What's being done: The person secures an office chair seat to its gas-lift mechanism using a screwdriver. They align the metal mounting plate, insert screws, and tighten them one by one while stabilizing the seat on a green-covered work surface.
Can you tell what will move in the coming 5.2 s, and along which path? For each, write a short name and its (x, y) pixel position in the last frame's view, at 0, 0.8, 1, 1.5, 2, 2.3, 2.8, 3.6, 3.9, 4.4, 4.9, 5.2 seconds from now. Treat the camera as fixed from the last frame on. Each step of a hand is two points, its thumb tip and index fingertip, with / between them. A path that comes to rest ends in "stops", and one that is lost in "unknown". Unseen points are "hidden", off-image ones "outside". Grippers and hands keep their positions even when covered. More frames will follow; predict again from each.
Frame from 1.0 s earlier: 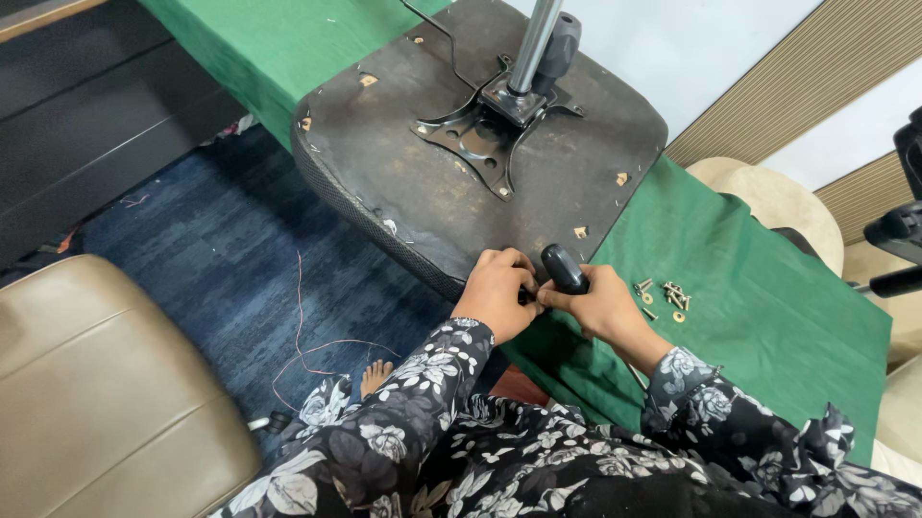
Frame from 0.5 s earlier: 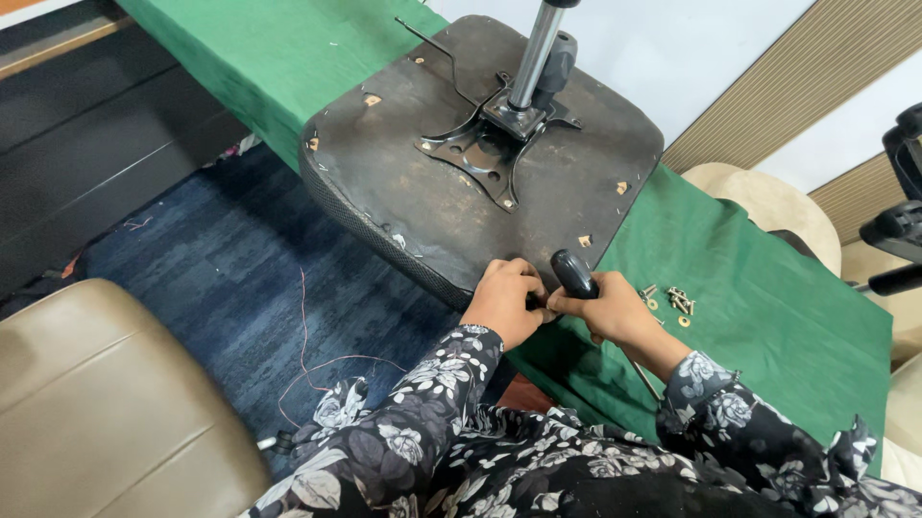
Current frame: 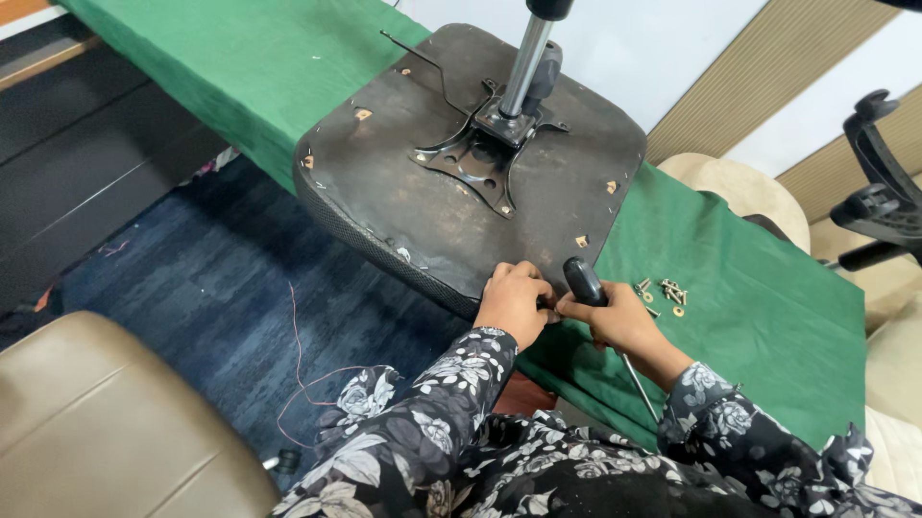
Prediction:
black-handled screwdriver: (592, 294) (649, 260) (679, 224) (644, 242) (636, 244) (631, 246) (633, 255) (640, 260) (637, 262) (644, 265) stops
left hand: (552, 318)/(549, 303) (553, 317)/(556, 308) (553, 317)/(556, 310) (556, 319)/(557, 308) (560, 323)/(558, 308) (568, 319)/(560, 304) (567, 323)/(560, 311) (570, 325)/(561, 312) (567, 322)/(564, 312) (563, 327)/(562, 326) (565, 326)/(561, 318) (564, 321)/(565, 315)
right hand: (562, 307)/(563, 309) (643, 239)/(642, 226) (685, 222)/(698, 181) (658, 243)/(681, 178) (649, 248)/(664, 180) (643, 255)/(663, 178) (690, 246)/(675, 187) (660, 254)/(667, 202) (668, 260)/(667, 206) (658, 241)/(694, 212) (676, 267)/(659, 215) (650, 256)/(668, 220)

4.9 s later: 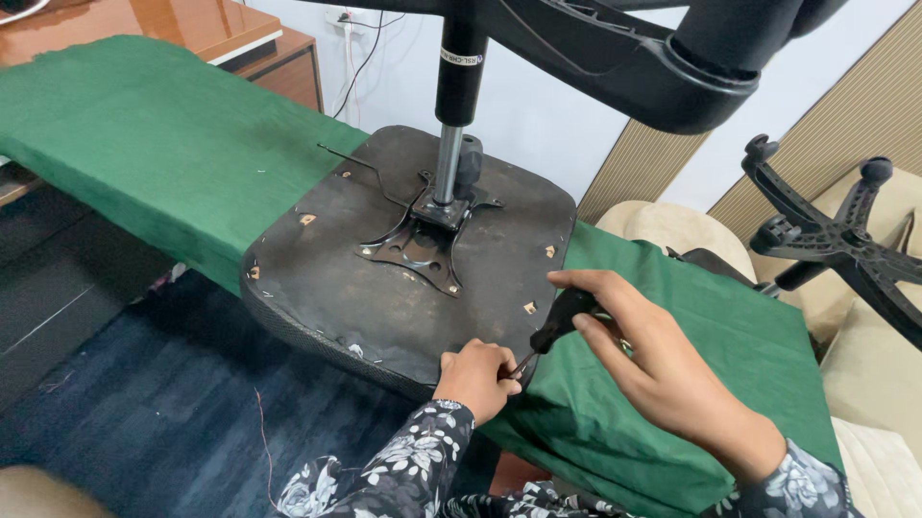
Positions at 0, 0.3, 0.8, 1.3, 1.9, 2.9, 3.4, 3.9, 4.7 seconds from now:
right hand: (579, 325)/(558, 280) (557, 318)/(567, 283) (552, 317)/(543, 270) (566, 311)/(545, 268) (543, 312)/(545, 275) (566, 301)/(559, 264) (551, 314)/(550, 275) (561, 307)/(565, 275) (558, 314)/(568, 278)

